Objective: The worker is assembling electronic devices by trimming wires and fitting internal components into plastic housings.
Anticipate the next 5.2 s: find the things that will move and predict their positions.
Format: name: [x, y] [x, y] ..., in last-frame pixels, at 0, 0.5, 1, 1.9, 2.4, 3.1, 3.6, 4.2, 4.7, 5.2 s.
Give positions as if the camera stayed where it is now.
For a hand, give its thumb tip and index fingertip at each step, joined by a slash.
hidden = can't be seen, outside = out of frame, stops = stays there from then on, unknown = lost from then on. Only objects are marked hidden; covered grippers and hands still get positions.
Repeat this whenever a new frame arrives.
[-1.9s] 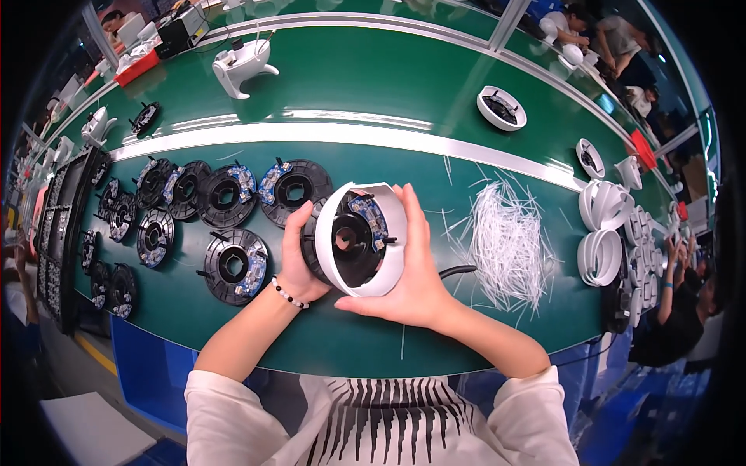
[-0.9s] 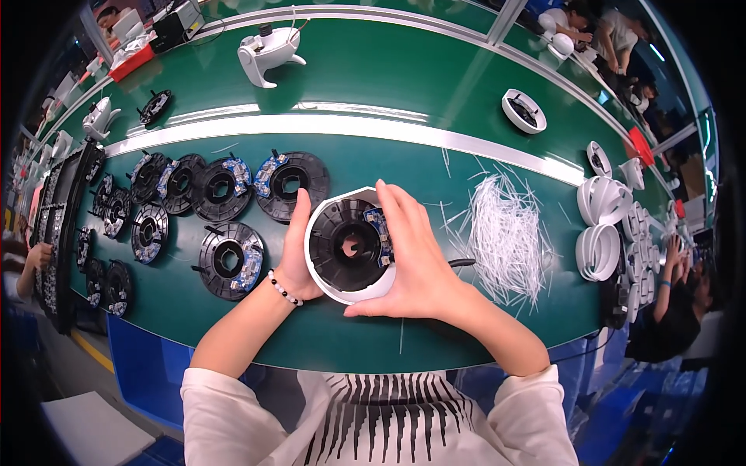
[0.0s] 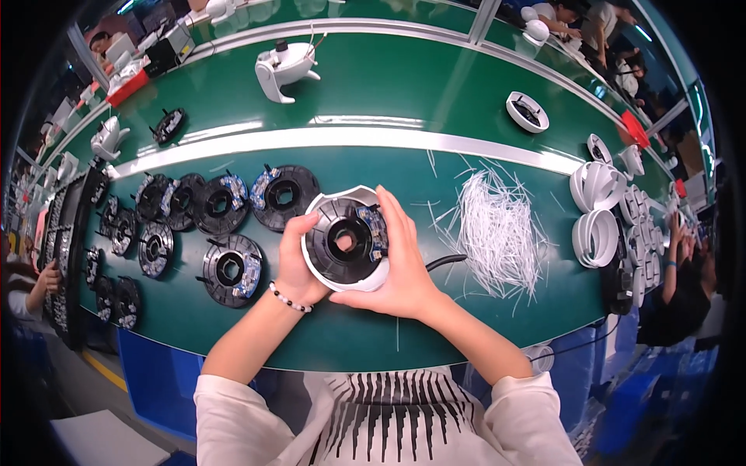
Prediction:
white plastic ring shell: [346, 239] [438, 220] [458, 226] [474, 102] [454, 84] [575, 142] stops
black disc with circuit board: [346, 240] [435, 215] [453, 247] [491, 93] [461, 86] [581, 148] stops
black and yellow cutting pliers: [443, 262] [443, 262] [443, 262] [443, 262] [414, 289] [518, 228] [502, 196] [513, 213] [493, 208] [487, 225]
white camera housing with wires: [286, 69] [286, 69] [286, 69] [286, 69] [286, 69] [408, 62] [488, 105] [534, 128] [538, 145] [526, 141]
left hand: [312, 210]/[352, 201] [377, 179]/[415, 194] [433, 261]/[433, 192] [420, 131]/[429, 105] [434, 127]/[439, 102] [388, 88]/[374, 62] [412, 120]/[446, 81] [434, 125]/[480, 97] [433, 135]/[488, 113] [424, 131]/[478, 105]
right hand: [341, 295]/[386, 190] [442, 243]/[450, 211] [463, 256]/[476, 212] [411, 346]/[401, 283] [422, 329]/[411, 281] [529, 268]/[486, 238] [489, 227]/[495, 195] [500, 243]/[506, 208] [477, 237]/[502, 198] [476, 250]/[487, 221]

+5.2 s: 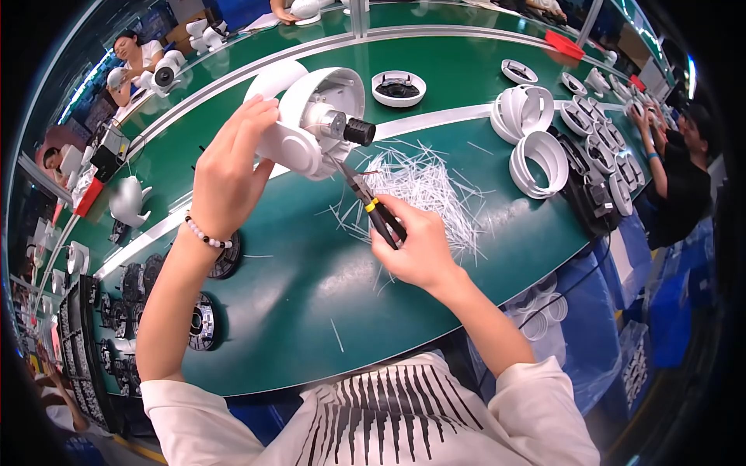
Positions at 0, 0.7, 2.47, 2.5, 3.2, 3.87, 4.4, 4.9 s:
black and yellow cutting pliers: [372, 205] [351, 315] [343, 298] stops
white camera housing with wires: [309, 118] [288, 98] [315, 87] stops
black disc with circuit board: [168, 166] [168, 166] [233, 232] [228, 234] [218, 249] [236, 230] [248, 261] [250, 276]
white plastic ring shell: [541, 163] [541, 163] [512, 140] [495, 139] [368, 273] [360, 274] [269, 251] [263, 274]
left hand: [264, 154]/[275, 111] [300, 120]/[271, 120] [240, 253]/[233, 230] [240, 252]/[232, 229] [235, 253]/[224, 236] [247, 240]/[232, 226] [253, 303]/[266, 240] [220, 255]/[257, 236]
right hand: [379, 232]/[381, 200] [379, 326]/[355, 296] [528, 157]/[528, 158] [517, 160]/[516, 160] [361, 269]/[351, 242] [368, 314]/[330, 231] [271, 303]/[257, 193] [280, 321]/[246, 214]

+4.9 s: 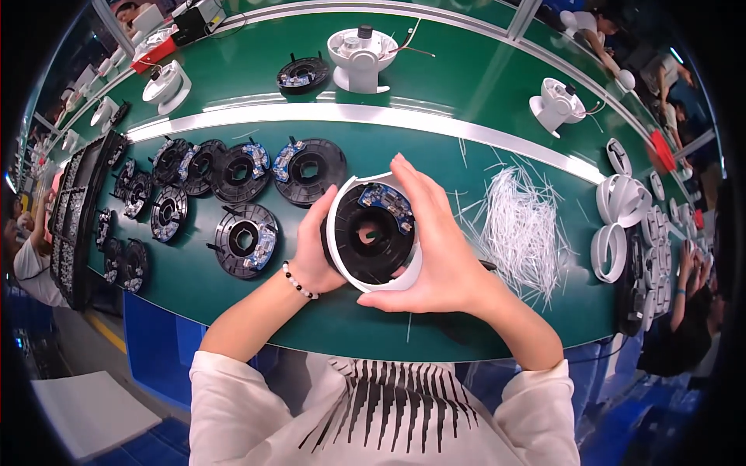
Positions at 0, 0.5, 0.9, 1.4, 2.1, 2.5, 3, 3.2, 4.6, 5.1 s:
black and yellow cutting pliers: [449, 317] [449, 317] [449, 317] [449, 317] [449, 317] [449, 317] [453, 263] [537, 171] [562, 102] [584, 118]
black disc with circuit board: [371, 233] [371, 242] [373, 242] [374, 249] [358, 229] [354, 180] [325, 49] [433, 53] stops
white plastic ring shell: [375, 233] [373, 247] [385, 237] [376, 251] [356, 230] [356, 177] [327, 51] [434, 52] stops
left hand: [326, 184]/[383, 186] [335, 189]/[381, 194] [340, 190]/[382, 198] [338, 190]/[375, 197] [321, 191]/[368, 186] [301, 143]/[351, 145] [268, 59]/[279, 66] [262, 49]/[256, 59] [431, 38]/[452, 9] [422, 40]/[442, 7]

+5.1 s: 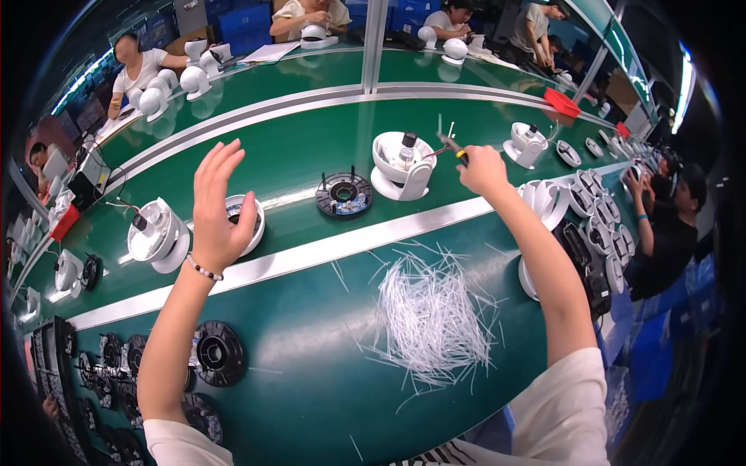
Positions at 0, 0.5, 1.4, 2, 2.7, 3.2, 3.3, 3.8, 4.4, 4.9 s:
black and yellow cutting pliers: [460, 154] [517, 312] [463, 379] [266, 234] [215, 164] [237, 161] [243, 161] [259, 156] [264, 132] [231, 217]
black disc with circuit board: [344, 196] [359, 188] [266, 457] [165, 445] stops
left hand: [244, 195]/[242, 152] [347, 208]/[357, 185] outside/[266, 465] outside/[164, 455] outside/[165, 465] stops
right hand: [463, 168]/[466, 160] [501, 323]/[509, 308] [449, 383]/[439, 364] [309, 228]/[283, 204] [244, 140]/[231, 146] [263, 141]/[253, 144] [270, 140]/[259, 143] [288, 138]/[275, 141] [297, 123]/[277, 115] [273, 211]/[260, 204]

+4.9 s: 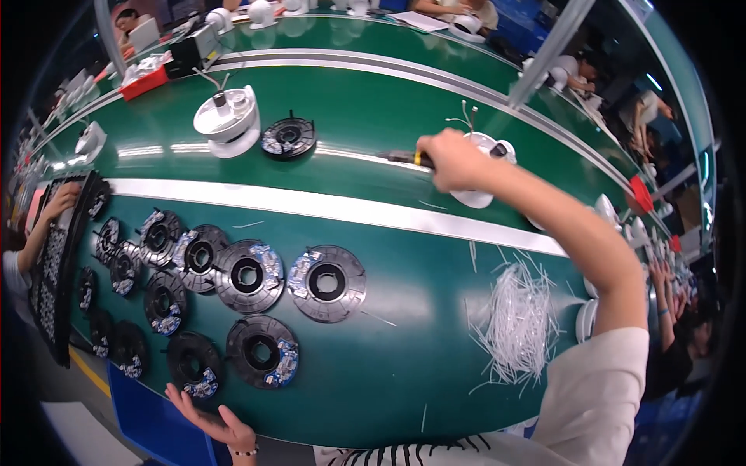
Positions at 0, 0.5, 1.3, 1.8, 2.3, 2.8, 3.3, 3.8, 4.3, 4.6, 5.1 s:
black and yellow cutting pliers: [417, 158] [443, 195] [315, 58] [308, 76] [332, 81] [368, 119] [303, 177] [428, 224] [435, 373] [421, 381] [440, 366]
black disc with circuit board: [288, 137] [288, 137] [288, 137] [288, 137] [288, 137] [288, 137] [288, 137] [288, 137] [439, 166] [430, 158] [450, 181]
left hand: [215, 406]/[180, 390] [218, 403]/[181, 386] [230, 400]/[188, 381] unknown
right hand: [442, 173]/[431, 160] [459, 210]/[452, 197] [333, 58]/[322, 48] [312, 70]/[307, 69] [340, 75]/[335, 75] [368, 130]/[359, 113] [319, 172]/[311, 166] [444, 237]/[434, 223] [442, 380]/[449, 362] [428, 385]/[428, 373] [449, 373]/[452, 360]

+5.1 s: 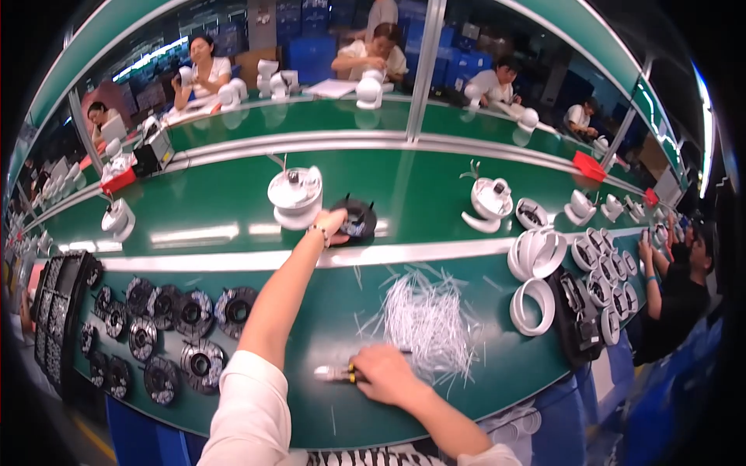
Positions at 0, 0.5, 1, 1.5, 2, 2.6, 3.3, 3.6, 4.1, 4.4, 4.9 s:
black and yellow cutting pliers: [351, 373] [315, 445] [344, 391] [318, 385] stops
black disc with circuit board: [353, 220] [265, 259] [262, 287] [270, 309] [257, 315] [277, 308] [280, 301] [285, 300] [280, 307] [278, 331] [275, 336]
white plastic ring shell: [533, 306] [533, 306] [533, 306] [533, 306] [537, 299] [393, 282] [335, 356] [334, 363] [291, 308] [269, 325] [268, 335]
left hand: [346, 214]/[344, 218] [246, 274]/[251, 261] [252, 308]/[248, 292] [233, 313]/[241, 302] [253, 330]/[262, 310] [247, 312]/[257, 297] [253, 309]/[259, 297] [256, 309]/[261, 296] [266, 337]/[262, 298] [218, 313]/[267, 301] [238, 314]/[270, 305]
right hand: [361, 379]/[357, 365] [324, 441]/[316, 438] [352, 396]/[342, 382] [323, 399]/[312, 376] [519, 303]/[531, 301] [421, 322]/[416, 316] [340, 360]/[329, 325] [344, 403]/[331, 326] [286, 347]/[308, 262] [274, 367]/[280, 280] [264, 376]/[269, 295]

